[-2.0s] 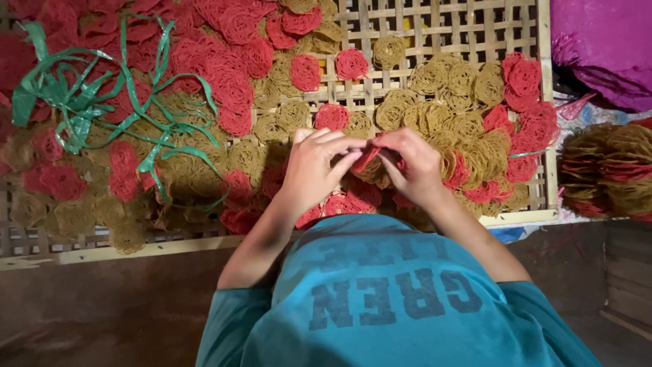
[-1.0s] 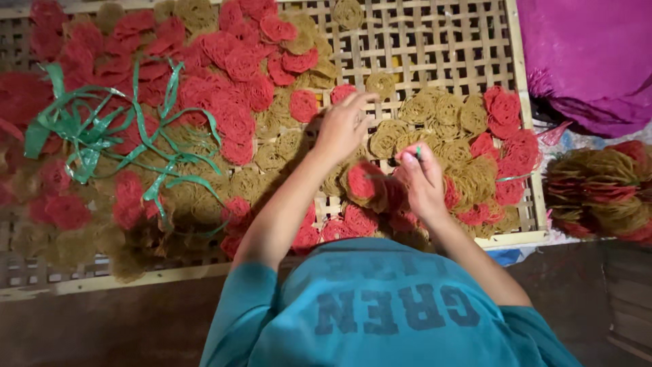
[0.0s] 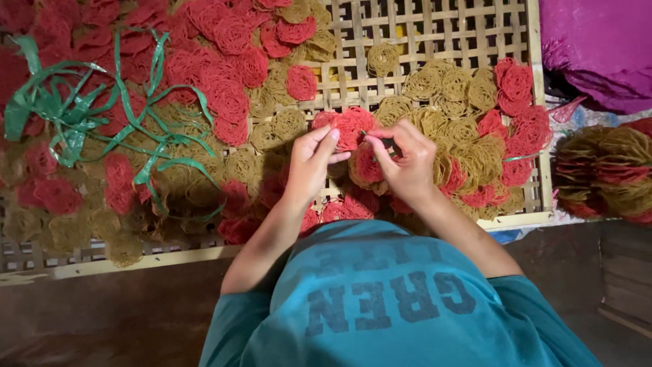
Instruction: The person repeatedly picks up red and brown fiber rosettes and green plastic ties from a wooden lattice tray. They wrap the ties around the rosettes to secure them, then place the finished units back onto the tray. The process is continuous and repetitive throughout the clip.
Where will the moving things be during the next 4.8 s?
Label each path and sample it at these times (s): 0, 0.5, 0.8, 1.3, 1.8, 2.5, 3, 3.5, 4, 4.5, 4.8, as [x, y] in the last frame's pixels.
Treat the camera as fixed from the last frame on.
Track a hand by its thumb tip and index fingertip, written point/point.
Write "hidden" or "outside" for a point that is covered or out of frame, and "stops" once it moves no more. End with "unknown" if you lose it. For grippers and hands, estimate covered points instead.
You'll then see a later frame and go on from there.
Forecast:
green tie strung with red and brown rosettes: [451, 170] [451, 172] [451, 173] [451, 170] [446, 171] [444, 174] [447, 168] [446, 168] [446, 165] [436, 163] [409, 152]
red fiber rosette: [352, 127] [360, 130] [365, 133] [364, 139] [379, 155] hidden hidden hidden hidden hidden hidden
red fiber rosette: hidden hidden hidden hidden hidden [217, 113] [321, 141] [337, 142] [344, 158] [347, 166] [344, 151]
left hand: [336, 131]/[349, 128] [348, 140]/[353, 125] [351, 149]/[354, 131] [354, 147]/[356, 141] [310, 115]/[310, 98] [227, 123]/[224, 107] [308, 138]/[308, 131] [333, 149]/[336, 137] [328, 138]/[332, 133] [341, 158]/[341, 131] [330, 144]/[343, 145]
right hand: [371, 139]/[374, 133] [370, 139]/[373, 136] [371, 138]/[375, 137] [385, 141]/[385, 125] [399, 137]/[391, 140] [361, 151]/[353, 144] [349, 148]/[349, 142] [347, 150]/[353, 135] [362, 155]/[355, 144] [347, 152]/[341, 145] [499, 131]/[498, 113]

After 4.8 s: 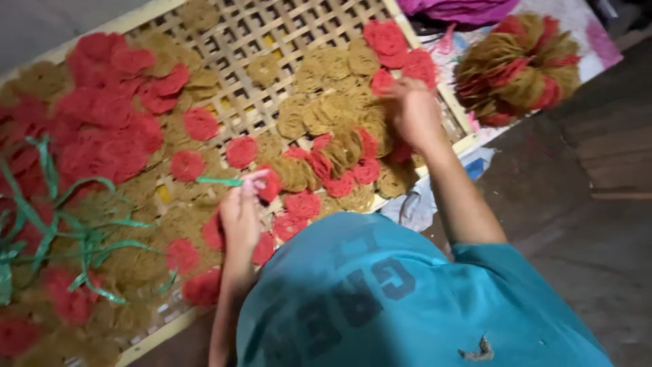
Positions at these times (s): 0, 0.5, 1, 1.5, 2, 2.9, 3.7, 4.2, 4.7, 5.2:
green tie strung with red and brown rosettes: [324, 159] [329, 150] [301, 165] [359, 151] [376, 141] [351, 160] [353, 153] [361, 146] [370, 144] [361, 150]
red fiber rosette: [266, 183] [290, 166] [254, 192] hidden hidden hidden hidden hidden hidden hidden
brown fiber rosette: hidden hidden hidden hidden [202, 202] [260, 193] [270, 179] [311, 174] [313, 186] [300, 184]
left hand: [248, 183]/[264, 178] [217, 166]/[244, 157] [186, 189]/[211, 179] [311, 183]/[310, 188] [227, 205]/[204, 188] [256, 198]/[247, 173] [262, 188]/[266, 165] [271, 179]/[270, 163] [291, 172]/[284, 157] [271, 181]/[252, 159]
right hand: [390, 108]/[382, 94] [398, 99]/[400, 99] [374, 99]/[374, 98] [311, 170]/[300, 164] [324, 146]/[322, 153] [273, 195]/[271, 190] [278, 178]/[282, 169] [327, 176]/[318, 169] [327, 143]/[325, 145] [300, 175]/[298, 170]

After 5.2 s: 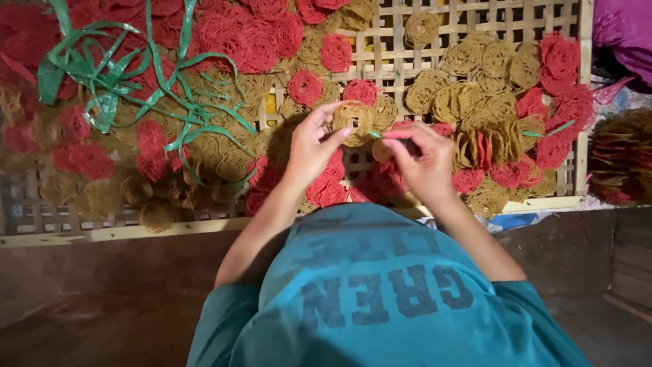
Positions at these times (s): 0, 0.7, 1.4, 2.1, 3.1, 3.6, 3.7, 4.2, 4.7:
brown fiber rosette: [352, 122] [369, 131] [387, 144] [385, 147] hidden hidden hidden hidden hidden
brown fiber rosette: [383, 110] hidden hidden [368, 111] [389, 131] [404, 133] [395, 140] [387, 143] [389, 148]
left hand: [352, 131]/[345, 101] [356, 135]/[367, 124] [394, 110]/[411, 96] [353, 105]/[359, 100] [374, 128]/[377, 121] [395, 131]/[398, 126] [394, 132]/[399, 126] [370, 126]/[392, 96] [347, 129]/[355, 121]
right hand: [389, 141]/[390, 135] [378, 136]/[381, 113] [429, 119]/[423, 122] [391, 130]/[395, 125] [392, 129]/[407, 108] [421, 147]/[417, 116] [422, 151]/[426, 110] [422, 121]/[409, 115] [420, 127]/[415, 111]

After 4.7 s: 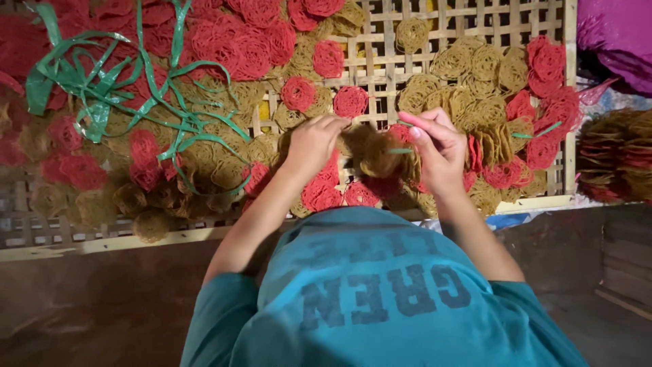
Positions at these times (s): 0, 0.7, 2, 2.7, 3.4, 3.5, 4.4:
brown fiber rosette: [331, 127] [355, 118] [365, 129] [376, 150] [379, 150] [378, 148] hidden
brown fiber rosette: hidden [318, 100] [318, 100] [311, 99] [305, 99] [324, 97] [354, 123]
left hand: [340, 135]/[348, 126] [335, 120]/[345, 114] [351, 138]/[362, 120] [371, 122]/[383, 118] [316, 98]/[318, 83] [313, 99]/[314, 88] [343, 128]/[342, 111]
right hand: [411, 131]/[406, 116] [374, 139]/[376, 133] [369, 137]/[375, 140] [401, 138]/[392, 126] [399, 126]/[392, 128] [387, 130]/[385, 130] [365, 133]/[375, 138]

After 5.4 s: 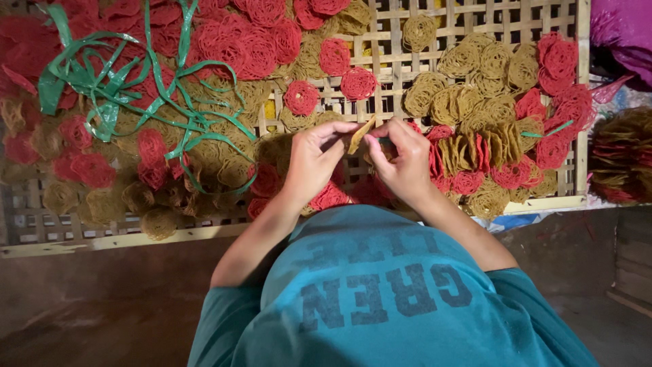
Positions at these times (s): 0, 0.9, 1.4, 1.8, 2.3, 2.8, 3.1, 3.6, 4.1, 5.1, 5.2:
brown fiber rosette: [362, 134] [370, 139] [366, 137] [370, 151] [377, 152] hidden hidden hidden hidden hidden hidden
brown fiber rosette: [295, 117] [295, 117] [295, 117] [290, 120] [285, 124] [316, 122] [333, 130] [341, 127] [350, 124] [352, 140] [361, 139]
left hand: [347, 139]/[359, 127] [357, 145]/[362, 135] [353, 136]/[337, 129] [362, 125]/[349, 111] [298, 148]/[298, 127] [301, 123]/[307, 105] [321, 136]/[324, 116] [332, 142]/[334, 116] [343, 148]/[344, 116] [344, 137]/[346, 130] [344, 133]/[345, 127]
right hand: [367, 138]/[377, 137] [374, 141]/[379, 139] [385, 143]/[381, 137] [390, 136]/[382, 122] [403, 124]/[402, 124] [352, 143]/[354, 138] [352, 139]/[354, 134] [353, 139]/[354, 131] [352, 135]/[357, 130] [366, 143]/[358, 128] [376, 146]/[362, 133]

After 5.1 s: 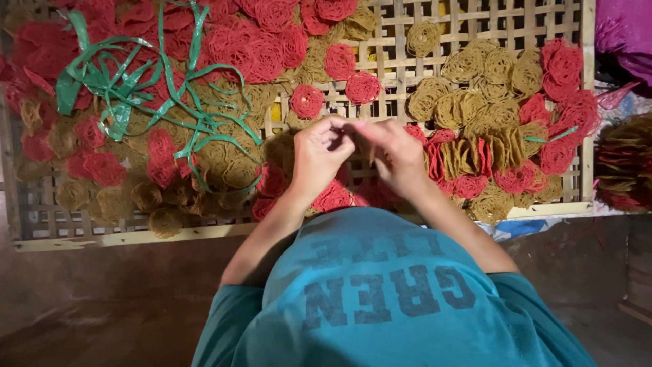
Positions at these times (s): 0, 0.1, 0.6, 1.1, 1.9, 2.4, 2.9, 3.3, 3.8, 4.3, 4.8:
brown fiber rosette: [360, 140] [369, 138] [376, 147] [377, 143] hidden hidden hidden hidden hidden hidden hidden
brown fiber rosette: hidden hidden hidden [283, 108] [300, 115] [333, 124] [353, 132] [372, 134] [378, 145] [377, 148] hidden
red fiber rosette: [307, 101] [307, 101] [307, 101] [307, 101] [307, 101] [307, 101] [307, 101] [307, 101] [307, 101] [345, 117] [352, 121]
left hand: [351, 136]/[353, 129] [351, 132]/[353, 126] [364, 107]/[368, 98] [302, 126]/[289, 95] [300, 111]/[296, 108] [325, 124]/[334, 96] [339, 145]/[361, 117] [358, 125]/[363, 111] [357, 114]/[357, 101] [339, 112]/[343, 99] [345, 118]/[353, 99]
right hand: [374, 142]/[365, 127] [383, 146]/[369, 132] [390, 118]/[381, 118] [393, 126]/[387, 128] [363, 138]/[358, 138] [357, 137]/[357, 131] [356, 139]/[365, 128] [387, 133]/[386, 123] [399, 119]/[394, 124] [379, 129]/[380, 126] [363, 138]/[367, 131]

